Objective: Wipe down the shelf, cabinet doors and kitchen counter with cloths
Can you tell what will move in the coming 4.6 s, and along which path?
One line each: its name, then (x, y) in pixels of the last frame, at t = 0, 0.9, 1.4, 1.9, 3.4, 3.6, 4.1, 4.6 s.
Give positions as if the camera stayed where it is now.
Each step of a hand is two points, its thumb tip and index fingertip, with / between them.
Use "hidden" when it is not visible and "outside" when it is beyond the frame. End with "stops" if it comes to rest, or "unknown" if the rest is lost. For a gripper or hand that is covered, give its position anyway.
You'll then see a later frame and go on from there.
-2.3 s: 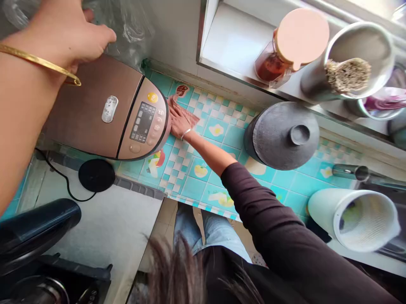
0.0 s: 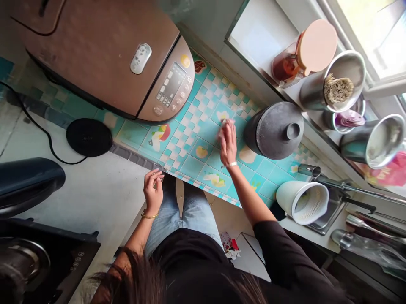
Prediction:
pink cleaning cloth: (223, 133) (199, 122) (206, 174) hidden (203, 200) (254, 215) (212, 189) (263, 189)
left hand: (159, 178)/(162, 174) (181, 173)/(185, 171) (174, 183)/(178, 180) (169, 181)/(172, 179) (172, 191)/(173, 191) (182, 195)/(184, 195) (205, 201)/(204, 201) (205, 206)/(205, 206)
right hand: (223, 140)/(225, 125) (203, 127)/(199, 118) (207, 179)/(202, 169) unknown

